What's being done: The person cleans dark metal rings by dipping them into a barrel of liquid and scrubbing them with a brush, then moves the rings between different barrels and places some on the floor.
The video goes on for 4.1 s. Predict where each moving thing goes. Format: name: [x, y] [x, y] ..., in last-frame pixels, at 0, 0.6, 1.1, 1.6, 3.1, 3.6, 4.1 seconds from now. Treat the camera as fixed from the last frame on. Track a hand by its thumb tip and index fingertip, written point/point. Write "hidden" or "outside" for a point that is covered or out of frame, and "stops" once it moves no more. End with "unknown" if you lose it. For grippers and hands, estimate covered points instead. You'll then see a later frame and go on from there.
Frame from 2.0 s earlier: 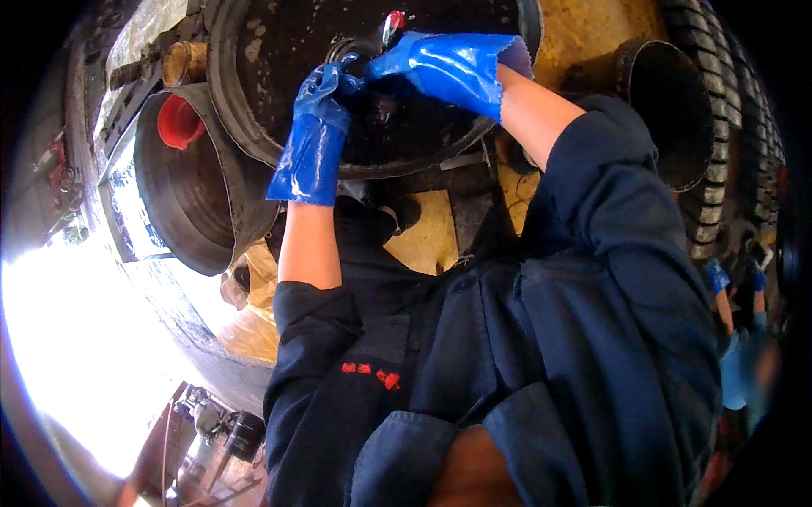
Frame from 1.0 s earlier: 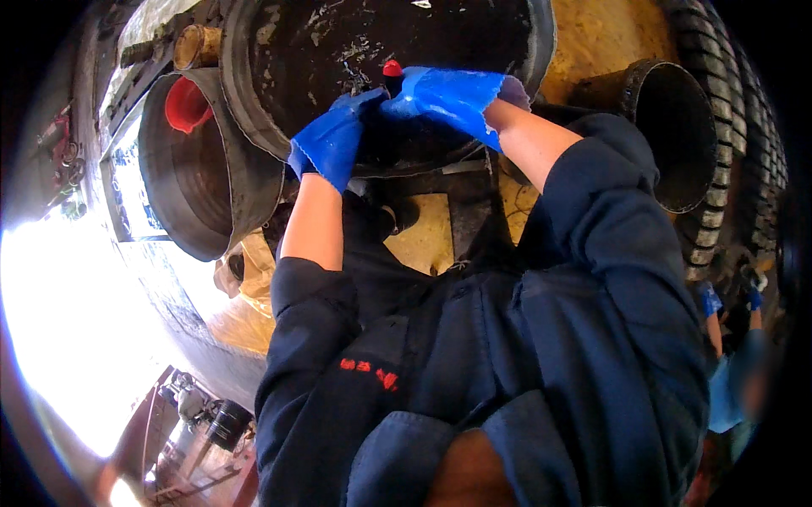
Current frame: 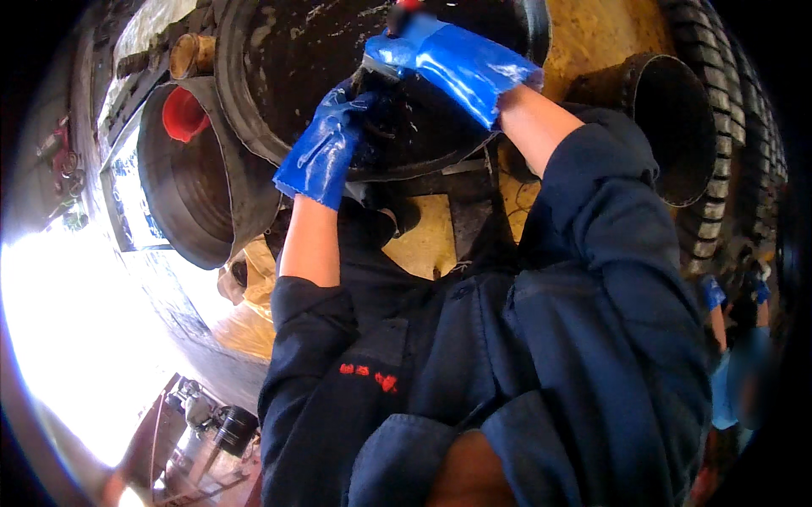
red-tipped brush: [393, 34] [378, 85] [394, 115] [437, 22] [409, 53] [404, 32] [390, 42]
bunch of dark metal rings: [370, 94] [357, 96] [376, 101] [395, 86] [382, 105] [374, 104] hidden
left hand: [366, 88]/[370, 76] [338, 73]/[372, 75] [359, 85]/[364, 73] [371, 112]/[392, 88] [389, 103]/[392, 90] [376, 108]/[375, 84] unknown
right hand: [386, 45]/[401, 41] [367, 99]/[372, 89] [413, 121]/[403, 112] [421, 35]/[433, 27] [397, 67]/[400, 69] [382, 44]/[391, 46] [376, 55]/[384, 53]

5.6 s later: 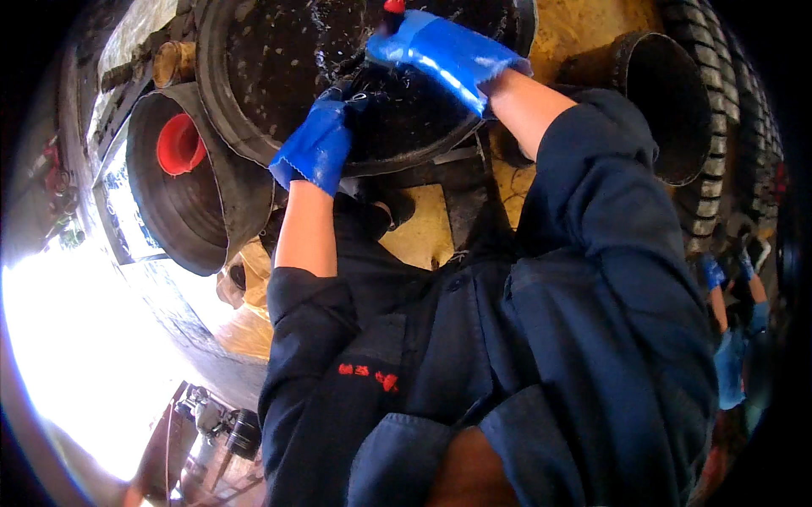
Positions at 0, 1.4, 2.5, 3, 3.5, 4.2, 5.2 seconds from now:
red-tipped brush: [387, 30] hidden [421, 19] [355, 52] [388, 37] [359, 36] [359, 13]
bunch of dark metal rings: [359, 89] [363, 82] [322, 61] [327, 55] [330, 58] [311, 57] [359, 97]
left hand: [369, 95]/[371, 80] [374, 86]/[376, 77] [287, 62]/[303, 51] [314, 48]/[322, 40] [308, 60]/[313, 50] [298, 63]/[304, 49] [323, 63]/[369, 74]
right hand: [366, 51]/[382, 41] [410, 25]/[405, 25] [401, 37]/[404, 42] [361, 53]/[358, 38] [382, 65]/[376, 56] [343, 61]/[355, 53] [349, 35]/[358, 23]

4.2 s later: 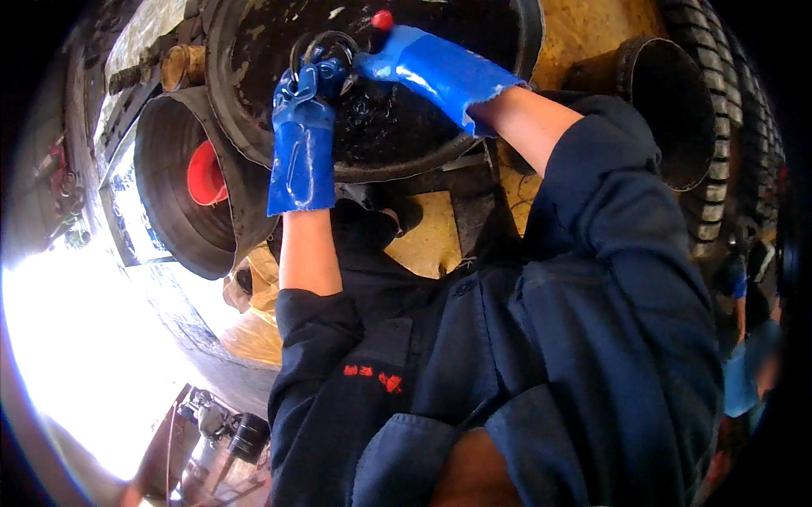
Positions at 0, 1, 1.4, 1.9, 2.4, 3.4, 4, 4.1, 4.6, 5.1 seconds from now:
red-tipped brush: [373, 42] [374, 18] [400, 39] [376, 103] [436, 112] [442, 74] [437, 78] [432, 84] [411, 93] [407, 94]
bunch of dark metal rings: [325, 61] [373, 101] [371, 93] [321, 88] [278, 98] [401, 124] [400, 119] [390, 129] [385, 135] [382, 126]
left hand: [313, 66]/[318, 53] [338, 67]/[382, 79] [315, 75]/[360, 76] [289, 71]/[326, 62] [312, 96]/[328, 85] [426, 110]/[424, 110] [419, 117]/[418, 110] [420, 124]/[420, 114] [408, 139]/[419, 132] [413, 136]/[419, 129]
right hand: [357, 65]/[369, 59] [364, 40]/[372, 29] [390, 52]/[405, 38] [350, 110]/[345, 101] [417, 117]/[422, 106] [441, 80]/[445, 79] [433, 91]/[435, 81] [438, 97]/[438, 84] [426, 107]/[426, 92] [425, 104]/[424, 88]

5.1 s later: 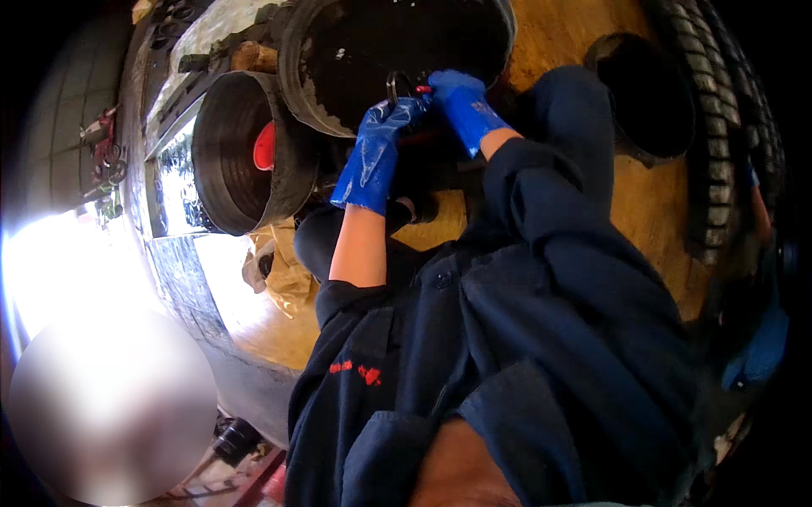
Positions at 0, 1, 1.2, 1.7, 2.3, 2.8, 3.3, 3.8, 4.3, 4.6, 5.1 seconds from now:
red-tipped brush: [422, 89] [475, 95] [482, 92] [462, 95] [441, 22] outside [405, 64] [433, 11] stops
bunch of dark metal rings: [396, 91] [140, 190] hidden hidden hidden hidden hidden hidden hidden hidden hidden
left hand: [420, 108]/[426, 106] [173, 183]/[171, 173] [197, 145]/[202, 133] [266, 67]/[278, 54] [412, 84]/[387, 65] [419, 70]/[420, 67] [379, 126]/[378, 122] [422, 123]/[418, 118] [432, 127]/[423, 115] [429, 128]/[422, 119] [424, 133]/[417, 123]
right hand: [436, 98]/[437, 89] [454, 100]/[461, 97] [459, 96]/[465, 91] [440, 99]/[451, 97] [431, 23]/[442, 24] outside/[441, 2] [411, 74]/[414, 71] [604, 60]/[604, 59] [629, 111]/[628, 106] [606, 102]/[611, 98] [618, 116]/[622, 116]

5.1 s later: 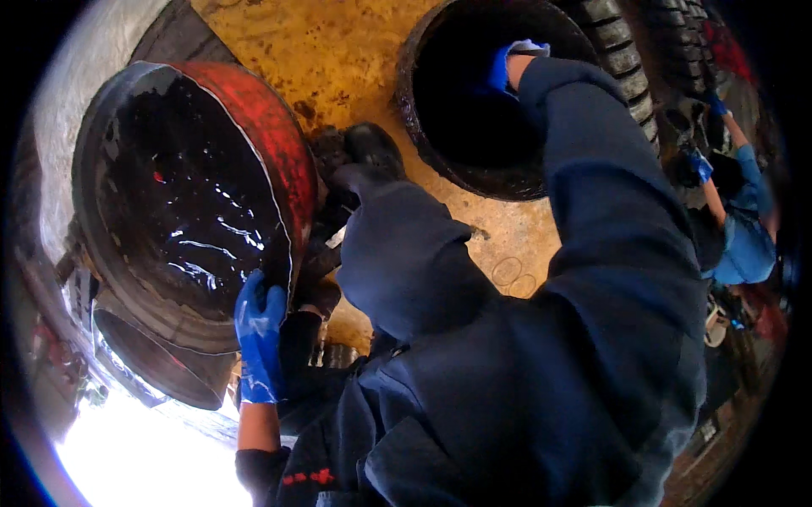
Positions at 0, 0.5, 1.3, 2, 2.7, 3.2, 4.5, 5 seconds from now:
bunch of dark metal rings: hidden hidden hidden [499, 64] [118, 264] [227, 277] [259, 276] [260, 275]
left hand: [272, 290]/[259, 273] [272, 291]/[260, 275] [275, 292]/[262, 277] [273, 281]/[261, 263] [126, 279]/[146, 238] [234, 290]/[241, 277] [271, 288]/[267, 286] [273, 285]/[271, 282]
right hand: [477, 85]/[482, 78] [483, 82]/[490, 75] [435, 101]/[438, 87] [509, 75]/[508, 68] [171, 331]/[167, 288] [422, 185]/[414, 146] [468, 113]/[469, 105] [480, 84]/[485, 72]

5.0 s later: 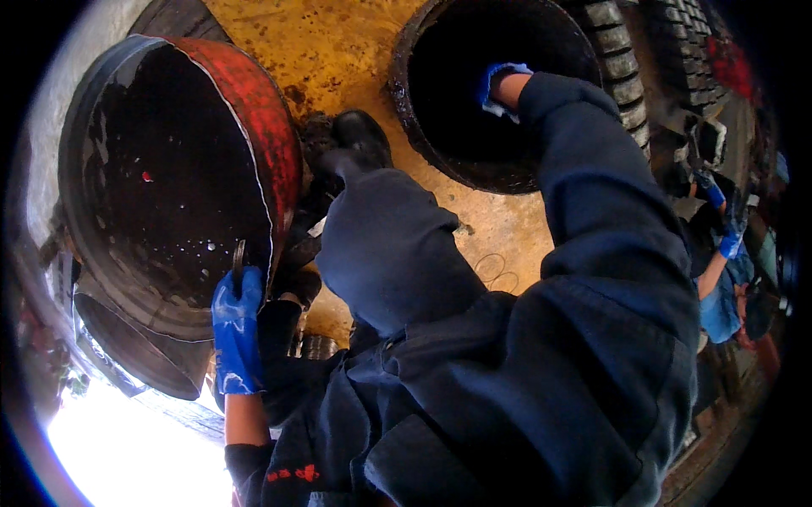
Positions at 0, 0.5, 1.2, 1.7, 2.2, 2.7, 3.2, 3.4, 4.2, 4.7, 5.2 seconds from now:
red-tipped brush: [147, 177] [147, 177] [147, 177] [147, 177] [147, 177] [147, 177] [147, 177] [147, 177] [174, 135] [166, 270] [179, 169]
bunch of dark metal rings: [239, 262] [237, 267] [239, 261] [235, 249] [172, 277] [161, 301] [148, 316] [143, 325] [180, 280] [187, 294] [194, 248]
bunch of dark metal rings: hidden hidden hidden [523, 58] [273, 147] [146, 316] hidden hidden hidden hidden hidden
left hand: [252, 272]/[250, 270] [249, 276]/[243, 275] [249, 275]/[244, 272] [246, 264]/[240, 256] [167, 275]/[175, 258] [130, 310]/[142, 278] [134, 314]/[136, 296] [150, 324]/[148, 309] [174, 278]/[178, 265] [147, 289]/[166, 254] [160, 264]/[182, 236]
right hand: [472, 78]/[477, 67] [470, 98]/[472, 90] [484, 86]/[489, 81] [540, 71]/[541, 57] [286, 209]/[304, 80] [144, 327]/[149, 300] [157, 231]/[159, 180] [168, 208]/[178, 157] [182, 160]/[187, 152] [187, 307]/[189, 280] [168, 210]/[183, 185]

